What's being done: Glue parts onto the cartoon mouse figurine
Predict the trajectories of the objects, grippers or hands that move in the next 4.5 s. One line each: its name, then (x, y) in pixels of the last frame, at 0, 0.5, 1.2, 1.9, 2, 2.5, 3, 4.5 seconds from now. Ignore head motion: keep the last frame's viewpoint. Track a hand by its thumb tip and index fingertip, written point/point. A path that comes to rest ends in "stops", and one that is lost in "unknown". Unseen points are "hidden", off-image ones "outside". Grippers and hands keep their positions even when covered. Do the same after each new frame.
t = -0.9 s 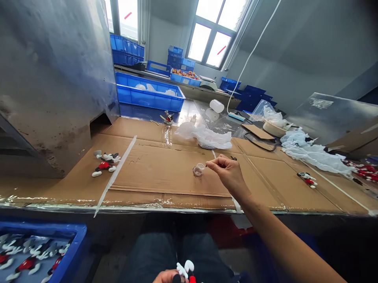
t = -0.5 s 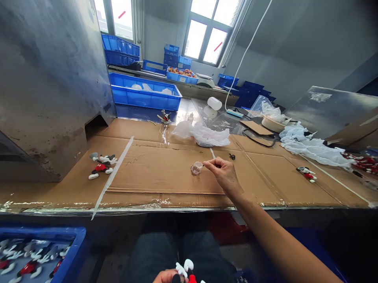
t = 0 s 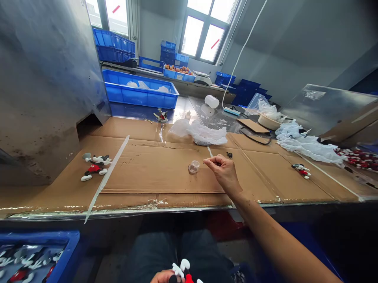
cartoon mouse figurine with red shorts: hidden (176, 267) (178, 273) (187, 273) (186, 273) (179, 275) (179, 280) outside
right hand: (203, 157)/(207, 164) (202, 222)/(207, 237) (188, 257)/(187, 277) (194, 246)/(193, 262) (194, 246)/(194, 263) (193, 253)/(193, 270) (190, 262)/(191, 278) (187, 272)/outside

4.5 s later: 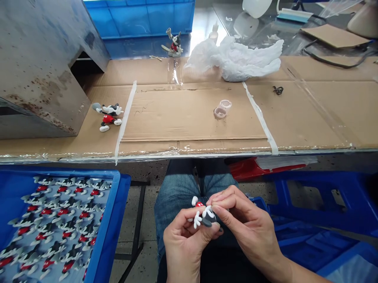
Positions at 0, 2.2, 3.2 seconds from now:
left hand: (221, 220)/(208, 211) (220, 237)/(205, 218) (217, 223)/(204, 210)
right hand: (215, 205)/(214, 214) (216, 216)/(211, 199) (225, 209)/(222, 214)

